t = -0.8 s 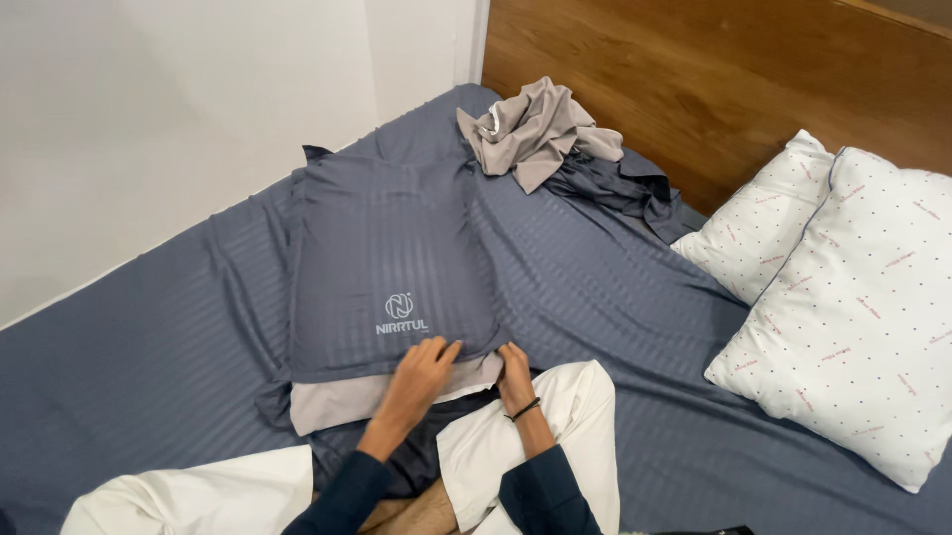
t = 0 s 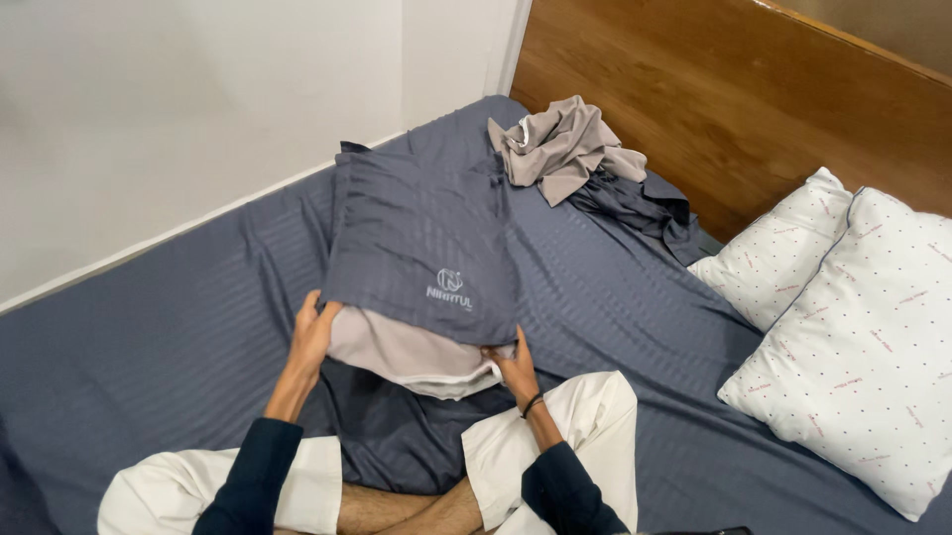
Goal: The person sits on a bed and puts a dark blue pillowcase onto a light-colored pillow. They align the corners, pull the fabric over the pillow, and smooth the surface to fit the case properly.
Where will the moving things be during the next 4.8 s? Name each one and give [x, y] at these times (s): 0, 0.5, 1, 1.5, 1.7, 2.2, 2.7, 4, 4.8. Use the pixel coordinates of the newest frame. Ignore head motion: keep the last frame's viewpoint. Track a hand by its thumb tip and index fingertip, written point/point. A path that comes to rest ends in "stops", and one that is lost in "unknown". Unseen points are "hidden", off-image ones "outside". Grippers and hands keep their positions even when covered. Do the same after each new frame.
dark blue pillowcase with logo: [422, 245] [392, 240] [387, 237] [389, 232] [387, 234] [377, 238] [362, 244] [383, 247] [385, 245]
beige pillow: [411, 352] [428, 351] [413, 338] [412, 336] [412, 337] [412, 333] [407, 334] [406, 346] [406, 344]
left hand: [339, 298]/[331, 290] [336, 371]/[325, 369] [338, 375]/[336, 359] [348, 369]/[353, 359] [342, 370]/[350, 367] [338, 382]/[345, 392] [291, 412]/[294, 411] [422, 425]/[426, 403] [464, 351]/[468, 340]
right hand: [486, 350]/[513, 321] [495, 318]/[514, 306] [413, 335]/[417, 339] [407, 327]/[406, 322] [399, 334]/[413, 323] [346, 339]/[361, 326] [349, 339]/[356, 335] [497, 316]/[486, 310] [489, 309]/[483, 301]

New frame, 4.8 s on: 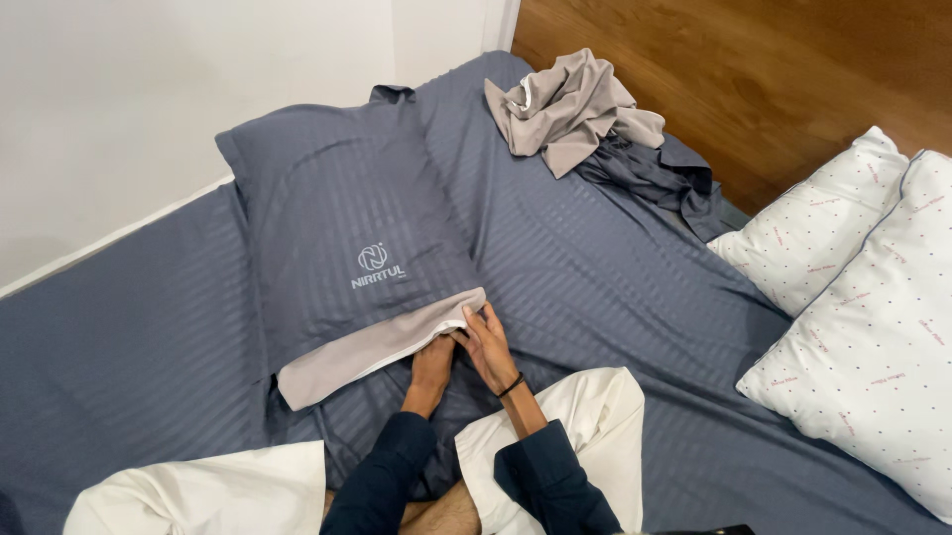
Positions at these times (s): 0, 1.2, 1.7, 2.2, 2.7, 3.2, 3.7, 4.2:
dark blue pillowcase with logo: [354, 235] [351, 243] [343, 250] [341, 252] stops
beige pillow: [381, 345] [371, 365] [355, 381] [355, 384] [352, 386] [344, 394] [331, 397] [334, 399]
left hand: [448, 347]/[453, 336] [449, 364]/[448, 350] [461, 399]/[457, 379] [463, 411]/[457, 383] [450, 404]/[452, 374] [443, 407]/[452, 384] [417, 416]/[411, 377] [437, 403]/[422, 391]
right hand: [468, 310]/[462, 298] [457, 330]/[460, 310] [451, 348]/[463, 341] [456, 358]/[460, 351] [463, 363]/[460, 357] [441, 393]/[438, 376] [460, 383]/[451, 381] [462, 366]/[451, 357]

